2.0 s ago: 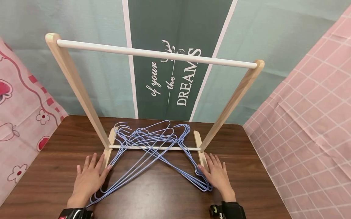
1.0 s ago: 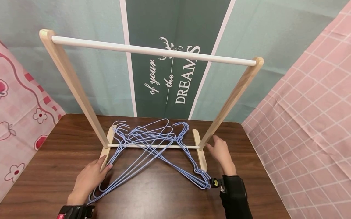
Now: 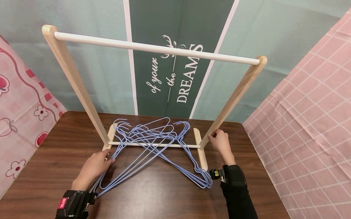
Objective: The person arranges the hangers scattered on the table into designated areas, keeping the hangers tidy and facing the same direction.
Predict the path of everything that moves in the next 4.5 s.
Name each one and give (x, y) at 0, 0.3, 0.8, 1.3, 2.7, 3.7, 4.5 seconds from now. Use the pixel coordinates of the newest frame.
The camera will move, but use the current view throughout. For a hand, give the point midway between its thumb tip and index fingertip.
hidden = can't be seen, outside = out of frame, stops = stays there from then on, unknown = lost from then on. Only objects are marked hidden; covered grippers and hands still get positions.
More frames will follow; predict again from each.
left hand: (114, 159) (116, 157) (117, 154) (118, 154) (113, 154) (112, 153) (110, 147)

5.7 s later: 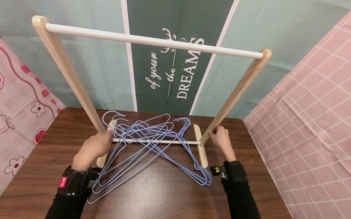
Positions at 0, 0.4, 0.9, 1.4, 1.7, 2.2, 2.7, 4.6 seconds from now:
light blue wire hanger: (126, 149) (124, 148) (121, 147) (115, 145) (112, 143) (103, 134) (94, 125) hidden
left hand: (110, 144) (111, 144) (110, 144) (104, 143) (101, 139) (89, 133) (78, 119) unknown

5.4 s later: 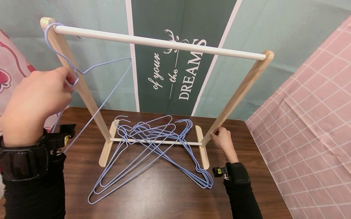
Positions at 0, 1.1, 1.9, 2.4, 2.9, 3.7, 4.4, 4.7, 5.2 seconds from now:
left hand: (70, 84) (74, 81) (111, 109) (120, 127) (124, 144) (124, 151) stops

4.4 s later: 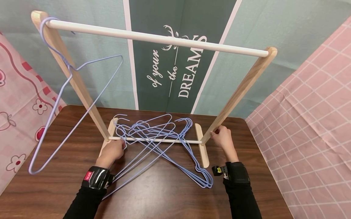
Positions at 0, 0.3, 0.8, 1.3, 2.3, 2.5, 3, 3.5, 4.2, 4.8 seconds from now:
light blue wire hanger: (132, 161) (132, 161) (132, 161) (131, 160) (130, 159) (129, 159) (127, 157) (124, 153) (122, 149) (116, 140)
left hand: (123, 152) (124, 152) (123, 151) (124, 151) (123, 152) (123, 152) (123, 151) (122, 146) (118, 140) (111, 130)

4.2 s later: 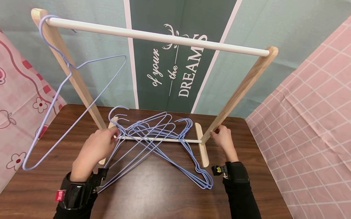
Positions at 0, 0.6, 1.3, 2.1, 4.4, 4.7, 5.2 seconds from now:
light blue wire hanger: (122, 148) (116, 140) (109, 128) (100, 116) (93, 95) (92, 99) (89, 99)
left hand: (117, 139) (111, 130) (100, 117) (85, 105) (75, 75) (78, 78) (79, 77)

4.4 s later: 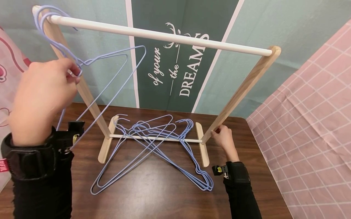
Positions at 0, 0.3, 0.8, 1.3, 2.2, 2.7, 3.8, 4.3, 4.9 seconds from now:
light blue wire hanger: (93, 94) (92, 98) (90, 98) (87, 98) (84, 95) stops

